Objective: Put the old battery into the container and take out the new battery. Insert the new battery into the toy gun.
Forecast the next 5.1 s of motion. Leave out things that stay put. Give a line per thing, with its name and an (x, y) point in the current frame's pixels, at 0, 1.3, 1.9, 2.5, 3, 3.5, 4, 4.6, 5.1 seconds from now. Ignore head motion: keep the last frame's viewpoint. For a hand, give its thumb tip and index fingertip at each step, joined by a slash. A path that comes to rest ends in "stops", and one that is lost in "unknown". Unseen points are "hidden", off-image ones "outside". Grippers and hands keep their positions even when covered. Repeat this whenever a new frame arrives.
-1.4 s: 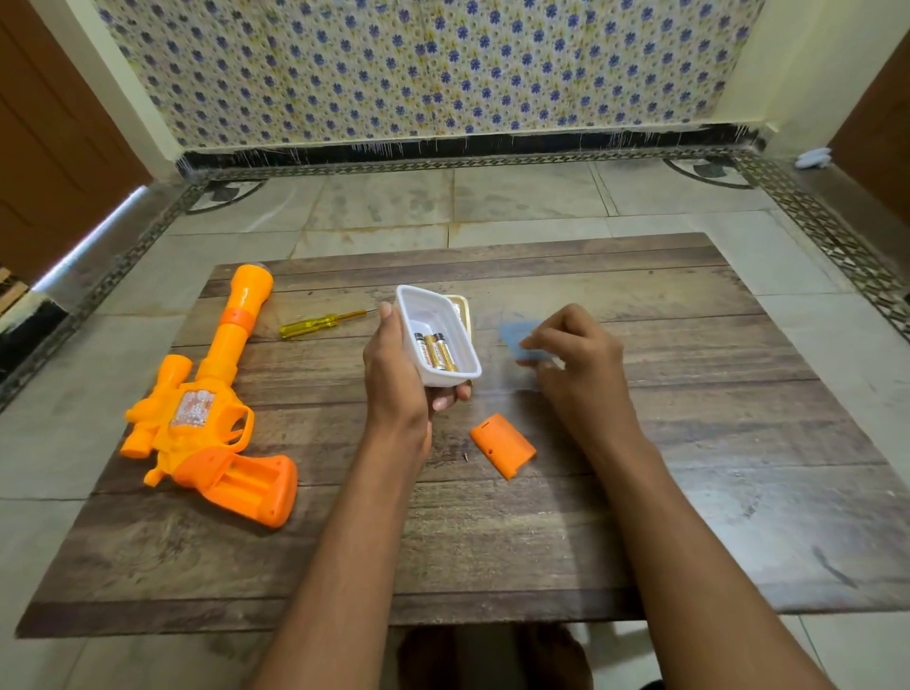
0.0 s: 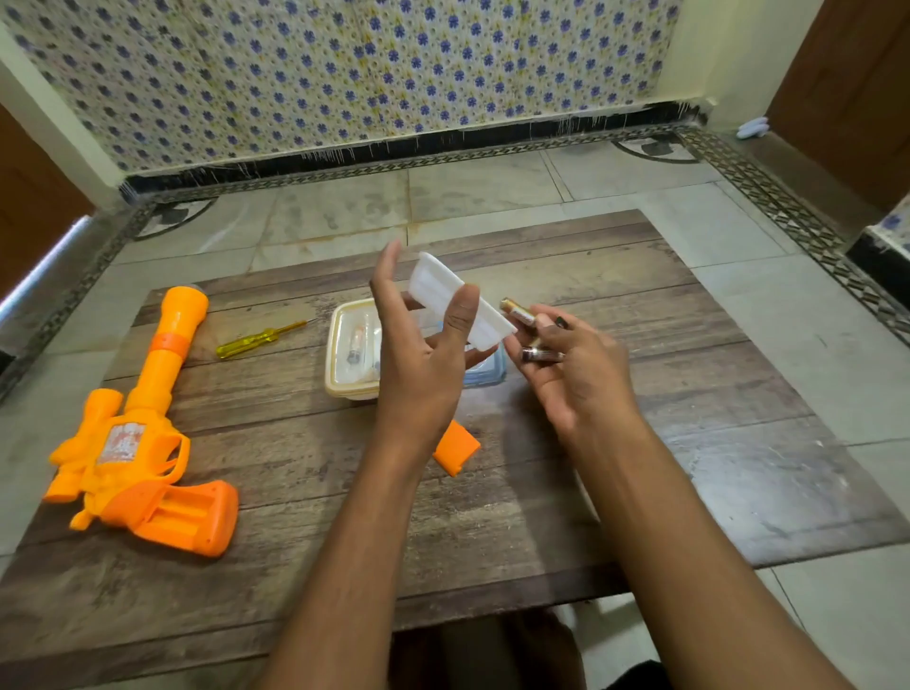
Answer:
orange toy gun: (135, 434) (135, 434) (135, 434) (135, 434) (159, 417) (183, 407) (194, 401) stops
white plastic container: (462, 303) (555, 324) (545, 331) stops
AA battery: (520, 314) (621, 313) (547, 306) (316, 408) (303, 417) (279, 419) (268, 453) (256, 444) (261, 426)
AA battery: (542, 354) (623, 359) (570, 356) hidden hidden (307, 383) (275, 425) hidden hidden
left hand: (465, 285)/(405, 242) (574, 355)/(540, 348) (496, 356)/(469, 320) (197, 477)/(122, 489) (185, 420)/(92, 484) (226, 423)/(164, 454) (233, 418)/(194, 424) (228, 421)/(206, 414) (232, 413)/(211, 408)
right hand: (530, 326)/(528, 312) (632, 326)/(631, 312) (571, 309)/(563, 307) (336, 387)/(328, 394) (322, 392)/(316, 399) (298, 393)/(287, 397) (281, 439)/(269, 430) (262, 436)/(265, 430) (272, 418)/(269, 405)

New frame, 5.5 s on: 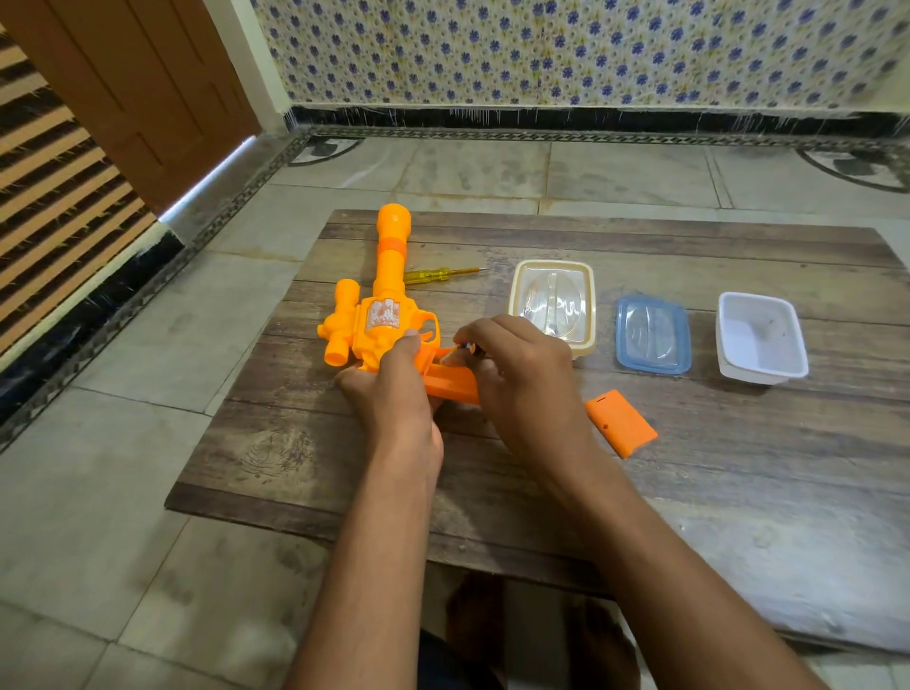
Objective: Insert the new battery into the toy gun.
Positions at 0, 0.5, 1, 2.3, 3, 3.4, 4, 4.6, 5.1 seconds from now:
AA battery: (454, 354) (456, 350) (448, 354) (434, 353) (435, 357) hidden hidden (439, 373) (440, 373)
left hand: (421, 330)/(391, 327) (418, 330)/(389, 327) (416, 330)/(381, 329) (414, 339)/(383, 329) (411, 341)/(387, 328) (397, 336)/(383, 338) (394, 339)/(381, 345) (394, 344)/(371, 344) (393, 342)/(370, 343)
right hand: (487, 350)/(462, 339) (475, 345)/(471, 341) (464, 361)/(478, 366) (446, 359)/(461, 365) (436, 353)/(420, 331) (438, 371)/(433, 374) (432, 382)/(439, 370) (440, 341)/(452, 340) (448, 357)/(452, 359)

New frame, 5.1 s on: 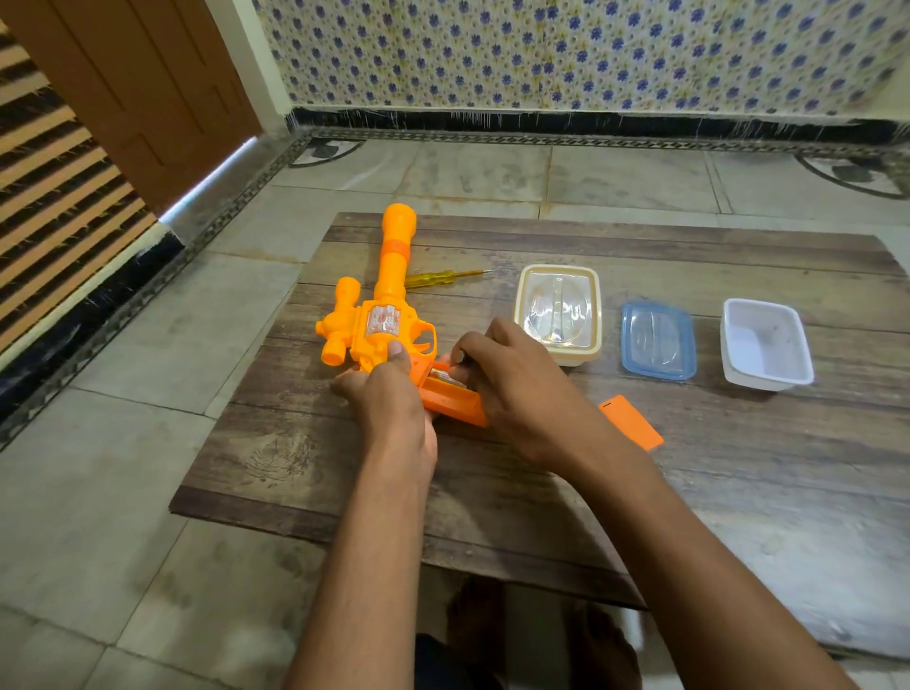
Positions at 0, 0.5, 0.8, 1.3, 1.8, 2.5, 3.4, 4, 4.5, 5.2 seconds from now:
AA battery: (445, 377) (441, 367) (440, 368) (439, 369) (449, 354) (448, 357) (449, 362) (446, 359) (440, 363) (461, 385)
AA battery: hidden (450, 361) (442, 374) (469, 352) (499, 328) (473, 346) (441, 374) (441, 374) (435, 376) (457, 397)
left hand: (399, 346)/(375, 346) (407, 342)/(388, 340) (406, 341)/(389, 339) (404, 336)/(392, 338) (399, 336)/(384, 334) (401, 336)/(388, 338) (402, 342)/(386, 337) (410, 344)/(397, 338) (395, 342)/(379, 345) (432, 357)/(375, 360)
right hand: (456, 361)/(459, 363) (473, 375)/(452, 352) (463, 384)/(456, 367) (450, 377)/(443, 361) (491, 338)/(462, 295) (464, 332)/(469, 315) (461, 374)/(472, 389) (455, 385)/(464, 394) (456, 364)/(466, 359) (607, 421)/(616, 404)

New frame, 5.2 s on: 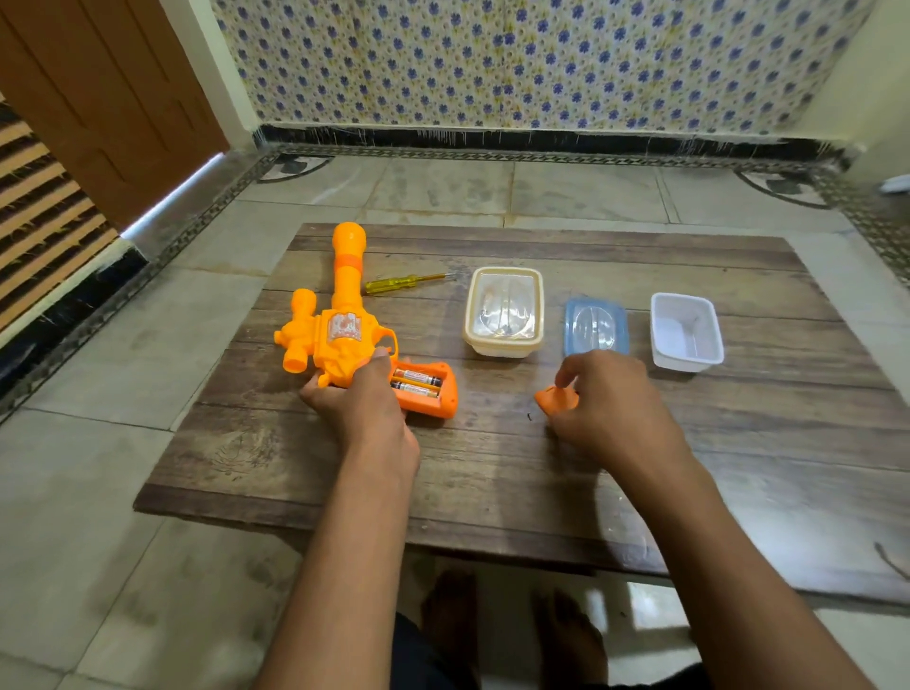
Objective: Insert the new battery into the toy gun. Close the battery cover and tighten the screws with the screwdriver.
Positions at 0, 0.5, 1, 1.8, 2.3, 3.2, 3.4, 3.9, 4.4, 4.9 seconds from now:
orange battery cover: (556, 400) (566, 380) (464, 378) (427, 372) (431, 375) (425, 362) (419, 362) (414, 362) (433, 369) (440, 372)
left hand: (390, 351)/(337, 356) (399, 356)/(346, 366) (410, 358)/(363, 359) (402, 344)/(349, 358) (405, 347)/(367, 348) (402, 345)/(365, 341) (398, 345)/(358, 339) (388, 346)/(356, 339) (388, 353)/(359, 350) (396, 354)/(359, 352)
right hand: (548, 402)/(557, 388) (572, 388)/(564, 360) (466, 384)/(455, 354) (436, 393)/(430, 369) (422, 402)/(418, 383) (441, 387)/(429, 379) (434, 378)/(423, 375) (432, 373)/(422, 366) (498, 370)/(480, 358) (529, 409)/(520, 398)

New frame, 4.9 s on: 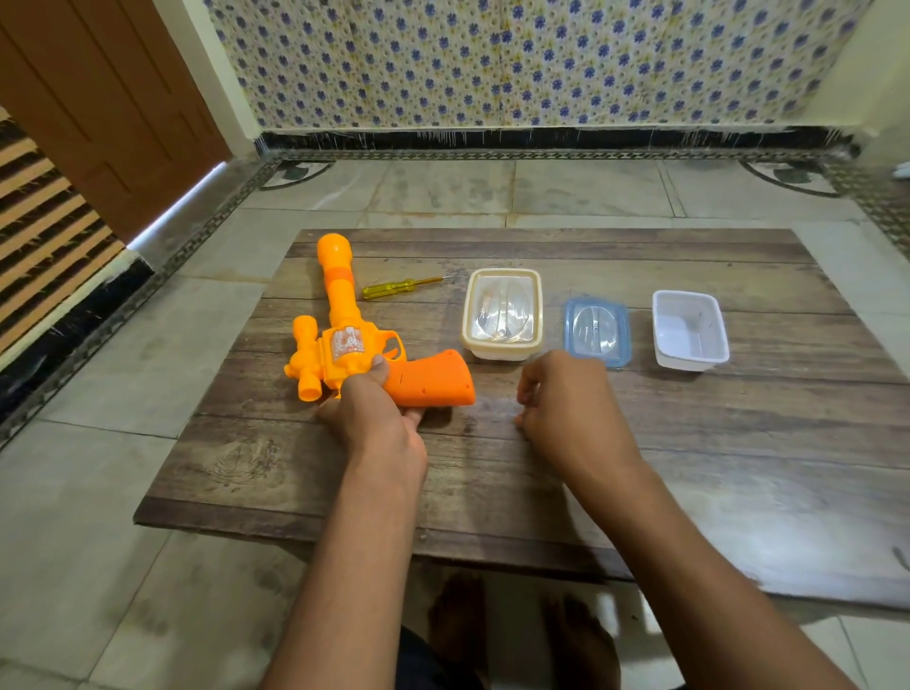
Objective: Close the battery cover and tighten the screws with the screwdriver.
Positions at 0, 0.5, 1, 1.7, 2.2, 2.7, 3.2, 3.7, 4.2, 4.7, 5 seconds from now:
orange toy gun: (353, 340) (352, 340) (351, 338) (350, 338) (350, 338) (349, 337) (350, 336) (344, 337) (324, 330) stops
orange battery cover: (435, 378) (437, 379) (438, 377) (416, 378) (415, 380) (418, 377) (424, 378) (423, 385) (405, 385) stops
yellow screwdriver: (401, 287) (401, 287) (401, 287) (401, 287) (401, 287) (401, 287) (401, 287) (401, 287) (401, 287) (388, 296) (394, 262)
small screw: hidden hidden hidden hidden hidden hidden hidden (418, 394) (392, 393) (392, 391) (406, 389)
left hand: (392, 360)/(356, 359) (391, 358)/(359, 362) (391, 357)/(358, 362) (393, 355)/(368, 355) (393, 357)/(365, 354) (393, 355)/(368, 356) (393, 357)/(364, 353) (385, 358)/(353, 358) (356, 352)/(316, 363) (353, 354)/(312, 362) (368, 357)/(319, 351)
right hand: (528, 414)/(519, 402) (523, 391)/(505, 383) (488, 374)/(476, 371) (429, 387)/(429, 384) (435, 392)/(432, 388) (434, 395)/(434, 398) (434, 390)/(431, 384) (441, 375)/(428, 370) (413, 286)/(391, 270) (397, 284)/(384, 279) (398, 273)/(366, 252)

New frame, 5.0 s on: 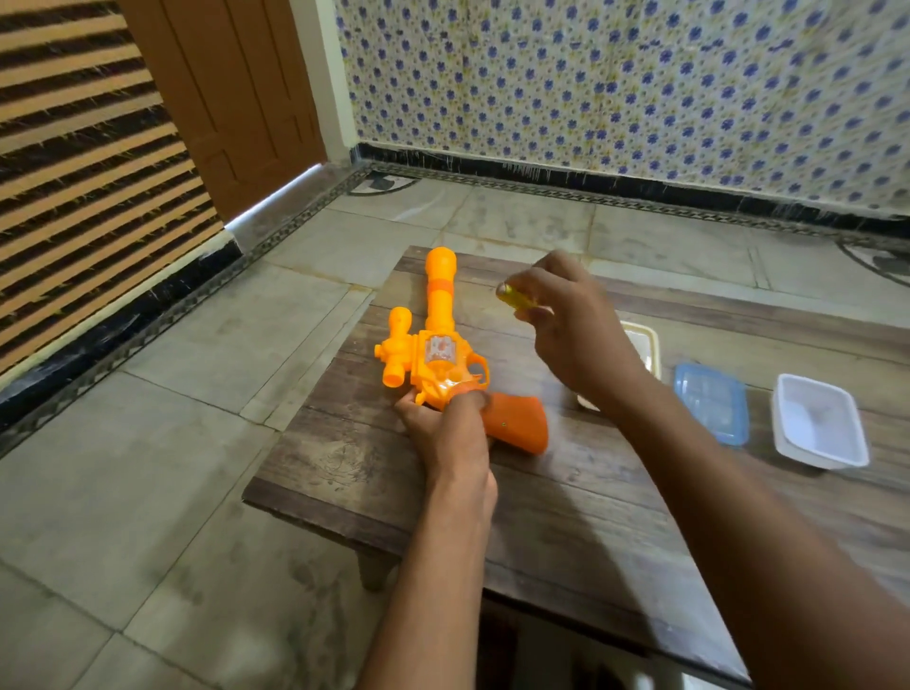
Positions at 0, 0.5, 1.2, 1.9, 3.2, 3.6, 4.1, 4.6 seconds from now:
orange toy gun: (444, 350) (470, 359) stops
orange battery cover: (515, 418) (552, 422) (551, 425) (552, 423) (543, 422) stops
yellow screwdriver: (518, 297) (604, 368) (584, 376) (583, 376) (571, 382) (587, 375) (588, 375) (570, 383)
small screw: (513, 425) (541, 429) stops
left hand: (492, 388)/(437, 371) (537, 417)/(468, 376) (541, 416)/(463, 373) (539, 416)/(467, 373) (528, 402)/(486, 382) (527, 398)/(478, 376) stops
right hand: (532, 312)/(508, 286) (622, 373)/(660, 310) (602, 382)/(617, 335) (601, 382)/(618, 334) (591, 385)/(595, 336) (613, 372)/(621, 323) (610, 368)/(628, 322) (583, 380)/(588, 331)

